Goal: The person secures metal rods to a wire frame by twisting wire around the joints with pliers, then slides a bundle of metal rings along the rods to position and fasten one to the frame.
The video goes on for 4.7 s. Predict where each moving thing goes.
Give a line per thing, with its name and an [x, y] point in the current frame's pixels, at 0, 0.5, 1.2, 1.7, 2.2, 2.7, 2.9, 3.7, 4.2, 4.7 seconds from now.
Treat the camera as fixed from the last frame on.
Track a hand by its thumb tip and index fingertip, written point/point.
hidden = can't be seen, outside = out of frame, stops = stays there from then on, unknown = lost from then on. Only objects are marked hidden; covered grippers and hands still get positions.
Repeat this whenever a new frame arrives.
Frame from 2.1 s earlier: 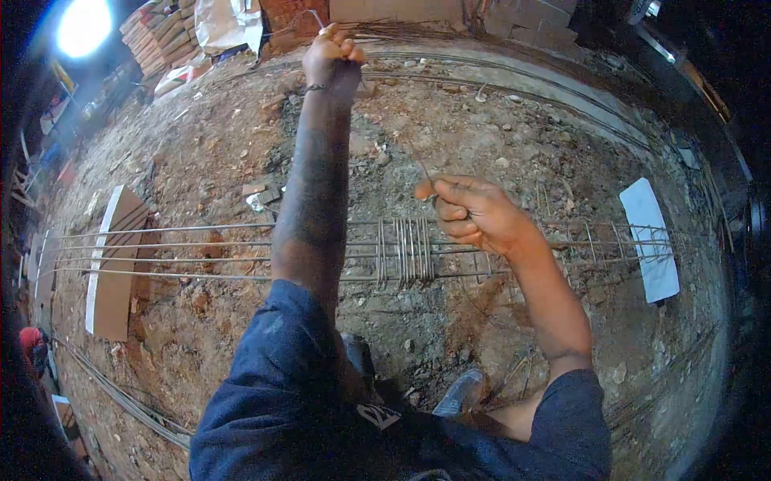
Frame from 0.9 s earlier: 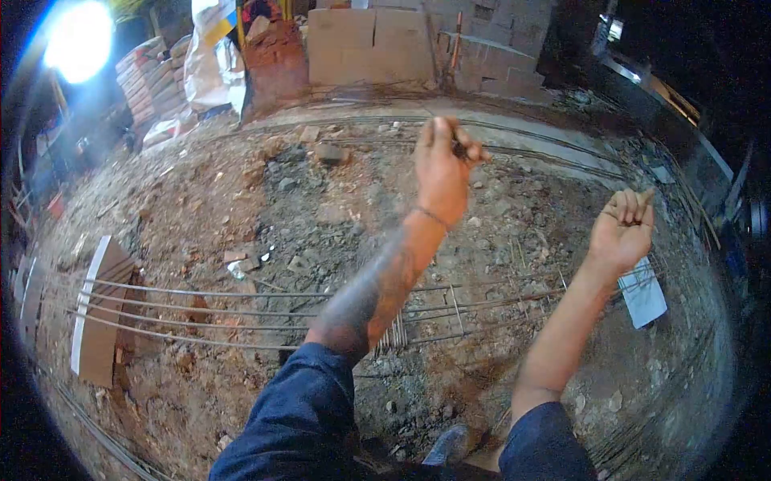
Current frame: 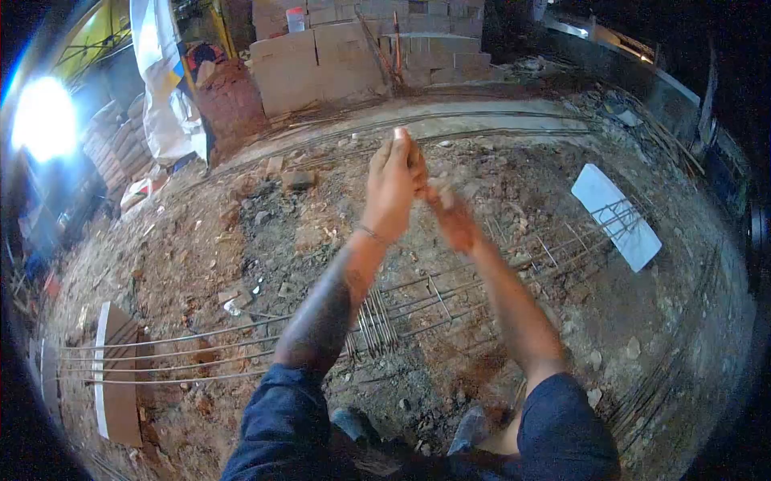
thin tie wire: [426, 183] [491, 162] [432, 201] [434, 214] [447, 205] [471, 194] [487, 210] [477, 194] [502, 165] [479, 175]
left hand: [394, 131]/[408, 160] [422, 147]/[452, 162] [436, 173]/[439, 186] [448, 241]/[441, 218] [449, 215]/[449, 194] [451, 202]/[446, 224] [475, 220]/[469, 255] [464, 206]/[464, 225] [454, 212]/[465, 234] [473, 184]/[469, 177]
right hand: [434, 191]/[432, 200] [519, 148]/[530, 145] [412, 214]/[413, 244] [434, 202]/[429, 221] [440, 209]/[442, 218] [488, 172]/[484, 155] [496, 163]/[480, 160] [490, 164]/[480, 171] [507, 155]/[498, 164] [480, 173]/[481, 183]

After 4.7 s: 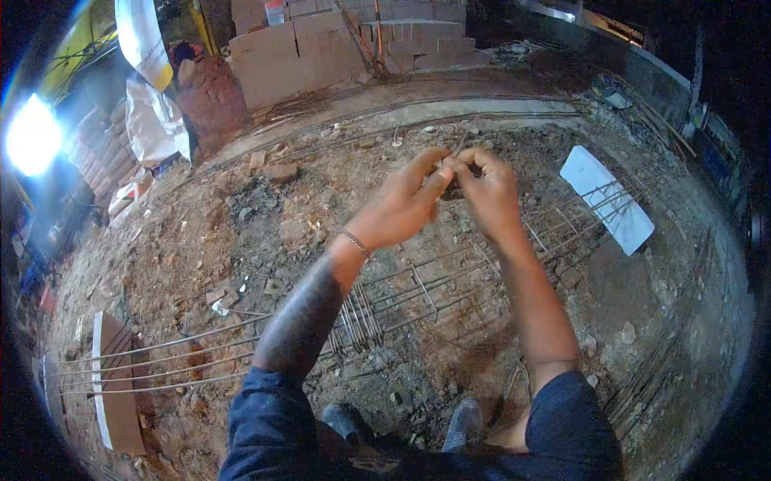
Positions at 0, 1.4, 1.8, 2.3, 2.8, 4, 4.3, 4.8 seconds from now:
thin tie wire: [453, 161] [452, 230] [452, 251] [456, 260] [456, 248] [464, 255] [469, 239] hidden
long-handled metal pliers: [518, 379] [518, 379] [518, 379] [518, 379] [518, 379] [518, 379] [518, 379] [540, 370]
left hand: [446, 171]/[444, 164] [431, 236]/[438, 232] [440, 256]/[445, 253] [437, 261]/[446, 261] [441, 247]/[441, 250] [458, 259]/[458, 253] [470, 241]/[464, 233] [447, 206]/[449, 196]
right hand: [454, 159]/[456, 169] [470, 238]/[466, 234] [461, 256]/[459, 250] [459, 272]/[463, 278] [484, 251]/[479, 227] [488, 250]/[489, 233] [541, 365]/[552, 357] [555, 406]/[552, 428]

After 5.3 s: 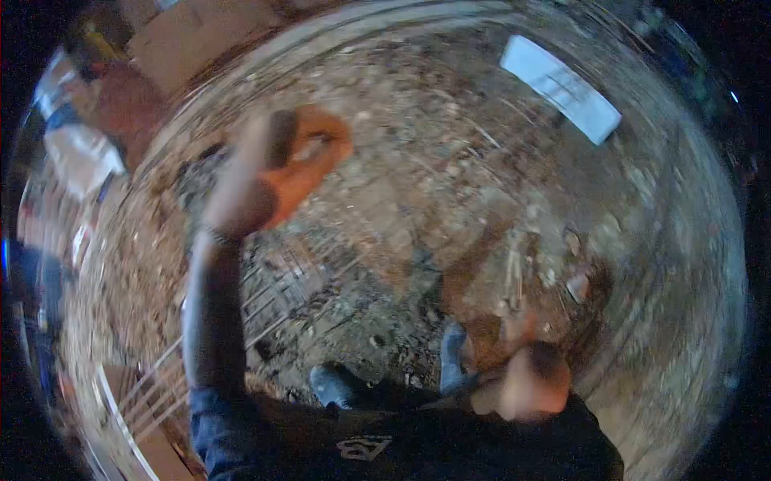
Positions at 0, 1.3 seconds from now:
long-handled metal pliers: [516, 277] [442, 223]
left hand: [340, 148]/[338, 139] [317, 198]/[316, 193]
right hand: [519, 308]/[534, 312] [503, 280]/[506, 260]

